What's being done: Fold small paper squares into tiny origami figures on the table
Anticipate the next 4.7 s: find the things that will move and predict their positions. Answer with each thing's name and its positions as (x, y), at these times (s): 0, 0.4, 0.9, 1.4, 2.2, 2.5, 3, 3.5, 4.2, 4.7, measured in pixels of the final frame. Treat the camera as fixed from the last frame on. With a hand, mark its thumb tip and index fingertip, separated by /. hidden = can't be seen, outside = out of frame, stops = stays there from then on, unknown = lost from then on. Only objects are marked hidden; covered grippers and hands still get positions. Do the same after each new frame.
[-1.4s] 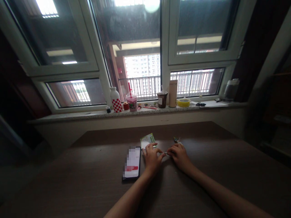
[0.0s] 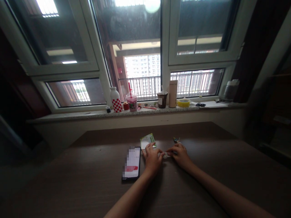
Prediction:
right hand: (168, 153)/(166, 151) (167, 154)/(167, 151) (167, 154)/(167, 155) (167, 154)/(167, 155) (167, 153)/(167, 155) (167, 153)/(167, 153) (166, 153)/(166, 153) (166, 154)/(165, 153) (166, 154)/(166, 153) (166, 159)/(166, 153)

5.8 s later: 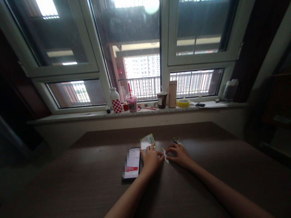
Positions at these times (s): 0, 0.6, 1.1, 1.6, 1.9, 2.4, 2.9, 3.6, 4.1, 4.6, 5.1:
left hand: (164, 156)/(164, 154) (164, 155)/(164, 153) (165, 156)/(164, 151) (166, 156)/(163, 148) (165, 156)/(163, 148) (165, 156)/(164, 150) (165, 155)/(163, 148) (164, 156)/(164, 154) (165, 158)/(166, 156) (167, 158)/(167, 156) (164, 154)/(165, 156)

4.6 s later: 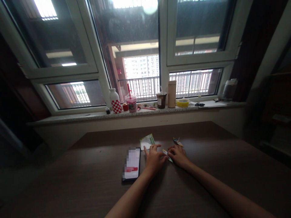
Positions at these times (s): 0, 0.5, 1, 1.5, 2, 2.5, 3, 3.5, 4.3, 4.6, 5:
left hand: (167, 158)/(167, 156) (164, 154)/(165, 156) (162, 154)/(164, 156) (161, 154)/(163, 156) (162, 155)/(161, 156) (162, 155)/(163, 156) (162, 155)/(163, 157) (162, 155)/(161, 153) (162, 153)/(162, 152) (163, 153)/(163, 154) (161, 155)/(163, 156)

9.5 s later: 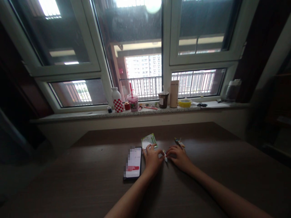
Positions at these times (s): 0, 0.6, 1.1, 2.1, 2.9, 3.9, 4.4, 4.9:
right hand: (168, 156)/(166, 158) (168, 154)/(167, 155) (168, 155)/(168, 156) (167, 154)/(167, 155) (166, 153)/(167, 155) (166, 153)/(165, 152) (166, 154)/(165, 151) (167, 153)/(166, 153)

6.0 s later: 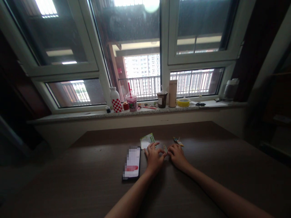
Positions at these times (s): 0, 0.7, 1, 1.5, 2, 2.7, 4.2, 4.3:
small green and white folded origami paper: (165, 150) (165, 152) (165, 152) (164, 155) (163, 155) (165, 150) stops
left hand: (165, 154)/(165, 154) (161, 156)/(164, 158) (162, 155)/(165, 155) (161, 152)/(162, 152) (160, 150)/(161, 151) (165, 154)/(165, 151) stops

